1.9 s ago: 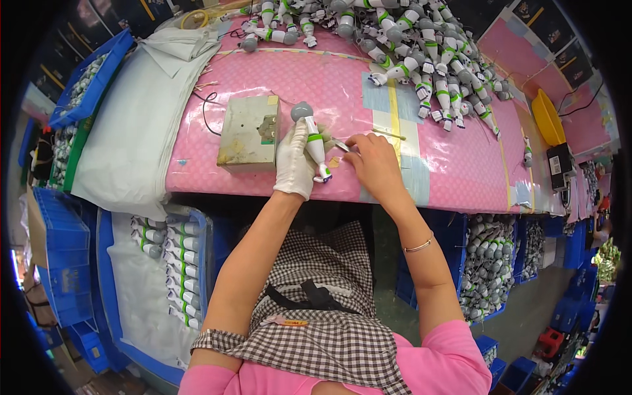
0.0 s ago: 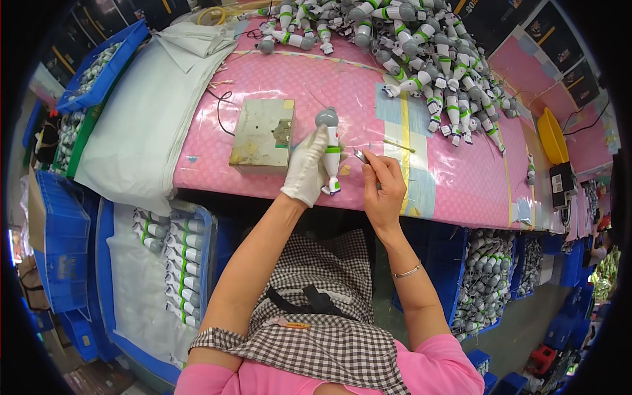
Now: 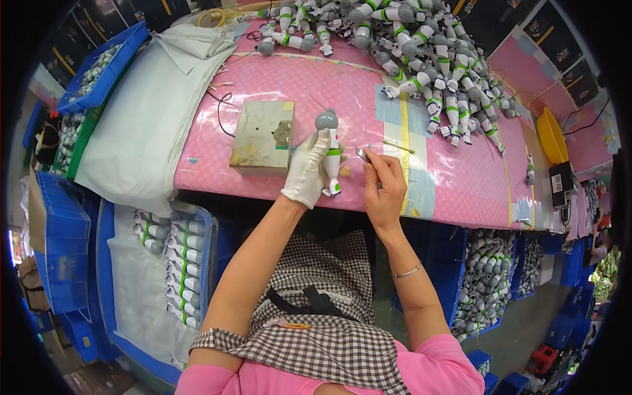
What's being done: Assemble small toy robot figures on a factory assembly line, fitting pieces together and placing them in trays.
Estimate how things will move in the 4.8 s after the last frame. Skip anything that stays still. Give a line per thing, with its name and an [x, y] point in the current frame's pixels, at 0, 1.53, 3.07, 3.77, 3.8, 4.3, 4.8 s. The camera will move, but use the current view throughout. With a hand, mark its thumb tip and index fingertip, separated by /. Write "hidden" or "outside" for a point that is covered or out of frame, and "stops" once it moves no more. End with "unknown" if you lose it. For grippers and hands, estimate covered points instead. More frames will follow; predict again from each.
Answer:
white and green toy robot arm: [331, 151] [243, 175] hidden hidden hidden hidden hidden
white and green toy robot arm: [289, 40] [289, 40] [289, 40] [287, 56] [285, 63] [244, 133] [253, 123]
flat metal blade tool: [362, 156] [377, 162] stops
thin wooden stick: [398, 147] [398, 147] hidden hidden hidden [391, 142] [360, 136]
left hand: [318, 130]/[335, 134] [257, 149]/[274, 153] [136, 212]/[136, 205] [136, 175]/[131, 165] [159, 155]/[153, 141] [234, 106]/[243, 100] [250, 97]/[257, 98]
right hand: [367, 165]/[367, 151] [299, 136]/[300, 149] [361, 141]/[361, 138] [293, 54]/[296, 48] [296, 58]/[298, 57] [389, 140]/[394, 137] [361, 139]/[359, 136]

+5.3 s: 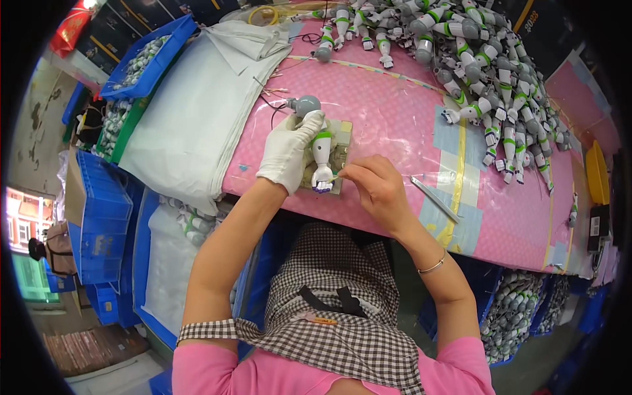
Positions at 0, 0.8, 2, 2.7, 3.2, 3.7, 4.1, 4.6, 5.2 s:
white and green toy robot arm: [320, 140] [320, 139] [308, 221] [315, 202] [322, 200] [163, 238] [168, 216] [170, 210] [170, 210]
thin wooden stick: [337, 177] [355, 161] hidden hidden hidden hidden [394, 171] stops
left hand: [317, 113]/[321, 113] [314, 112]/[319, 110] [327, 219]/[326, 214] [327, 189]/[333, 188] [334, 186]/[344, 185] [181, 235]/[174, 226] [174, 216]/[176, 210] [169, 204]/[168, 197] [159, 185]/[159, 187]
right hand: [354, 177]/[347, 172] [367, 166]/[359, 158] [356, 169]/[355, 168] [360, 166]/[367, 168] [369, 155]/[375, 162] [362, 169]/[355, 150] [427, 172]/[426, 158] [446, 181]/[444, 172] [460, 189]/[457, 185]

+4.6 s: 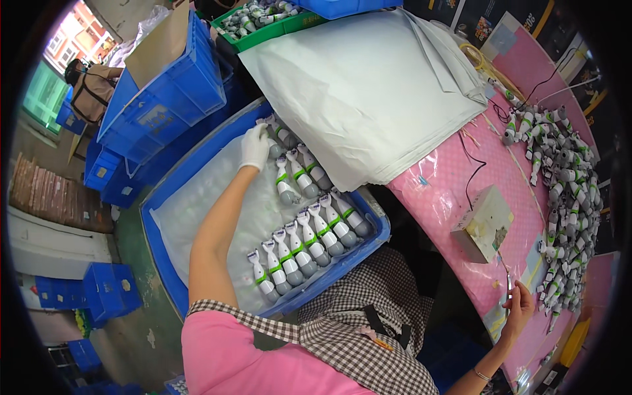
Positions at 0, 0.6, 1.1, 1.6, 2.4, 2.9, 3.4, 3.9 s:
white and green toy robot arm: [280, 132] [262, 131] [329, 137] [460, 280] [459, 284] stops
thin wooden stick: [503, 263] [503, 263] [500, 261] [494, 302] [485, 297] [482, 299] stops
left hand: [269, 134]/[272, 126] [257, 106]/[253, 107] [269, 119]/[308, 114] [458, 271]/[456, 267] [458, 274]/[454, 269] [458, 276]/[455, 270] [460, 279]/[455, 272] [461, 284]/[459, 277]
right hand: [516, 289]/[516, 282] [518, 299]/[516, 295] [502, 264]/[506, 264] [487, 302]/[491, 296] [475, 304]/[482, 300] [475, 305]/[480, 302] stops

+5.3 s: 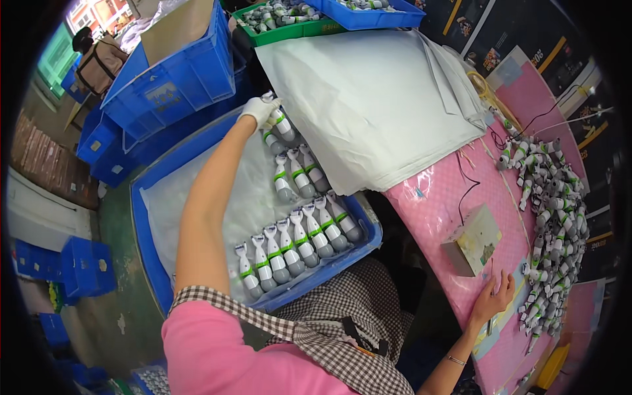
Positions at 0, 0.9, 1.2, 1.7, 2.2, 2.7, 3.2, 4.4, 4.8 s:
white and green toy robot arm: [279, 119] [268, 133] [271, 134] [292, 134] stops
white and green toy robot arm: [505, 158] [505, 158] [504, 161] [509, 249] [483, 240] [471, 248] [436, 291] [447, 261] [279, 189]
left hand: [282, 100]/[276, 111] [278, 124]/[264, 115] [268, 119]/[257, 114] [508, 250]/[528, 221] [488, 217]/[489, 222] [475, 209]/[488, 232] [449, 257]/[451, 281] [469, 252]/[462, 256] [289, 205]/[284, 184]
right hand: [497, 278]/[505, 271] [510, 207]/[521, 195] [499, 174]/[504, 170] [523, 259]/[523, 242] [485, 291]/[479, 262] [459, 291]/[469, 279] [503, 267]/[498, 255] [483, 257]/[475, 262] [497, 271]/[498, 259]

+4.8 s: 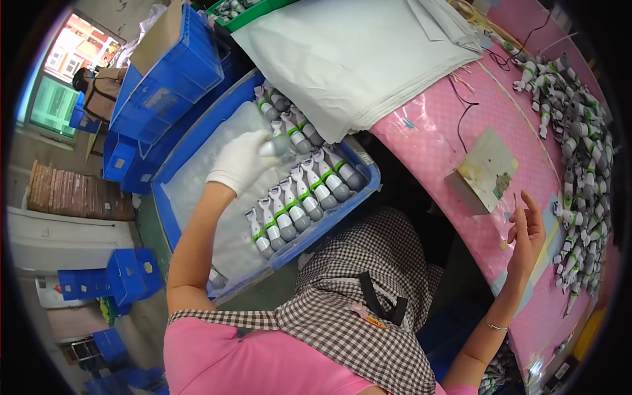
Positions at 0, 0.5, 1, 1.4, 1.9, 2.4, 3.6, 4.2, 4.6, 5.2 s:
white and green toy robot arm: [265, 149] [246, 158] [409, 205] [433, 242] [442, 204] [453, 195] [290, 151] [259, 154] [271, 148] [275, 152]
white and green toy robot arm: [573, 218] [573, 218] [573, 218] [573, 218] [573, 218] [573, 218] [573, 218] [573, 218] [575, 212] [518, 215]
left hand: [278, 162]/[272, 144] [249, 167]/[253, 155] [424, 219]/[418, 200] [433, 260]/[450, 238] [465, 210]/[453, 201] [481, 179]/[472, 189] [317, 167]/[318, 151] [258, 162]/[267, 154] [278, 135]/[279, 119] [510, 169]/[519, 169]
right hand: [520, 207]/[520, 193] [528, 221]/[526, 213] [499, 208]/[485, 197] [513, 228]/[510, 216] [503, 197]/[498, 200] [498, 190]/[494, 200] [527, 221]/[526, 207] [562, 236]/[562, 231] [556, 210]/[554, 214] [471, 264]/[495, 234]

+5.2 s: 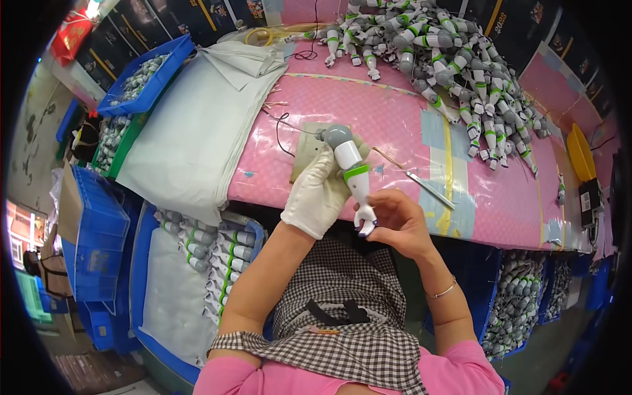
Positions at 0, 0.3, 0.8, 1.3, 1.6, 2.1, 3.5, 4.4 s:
white and green toy robot arm: [354, 173] [325, 189] [325, 230] [321, 220] [316, 197] [316, 194] [185, 275] [187, 271]
white and green toy robot arm: [434, 100] [434, 100] [434, 100] [434, 100] [434, 100] [434, 100] [425, 123] [311, 178]
left hand: [325, 145]/[344, 133] [304, 159]/[338, 155] [309, 197]/[343, 206] [336, 210]/[334, 210] [323, 183]/[329, 182] [322, 175]/[332, 181] [196, 280]/[198, 272] [278, 163]/[301, 148]
right hand: [363, 238]/[363, 199] [355, 236]/[344, 222] [382, 153]/[369, 150] [360, 165]/[356, 166] [355, 164]/[357, 162] [354, 163]/[359, 167] [425, 147]/[424, 120] [336, 231]/[327, 206]

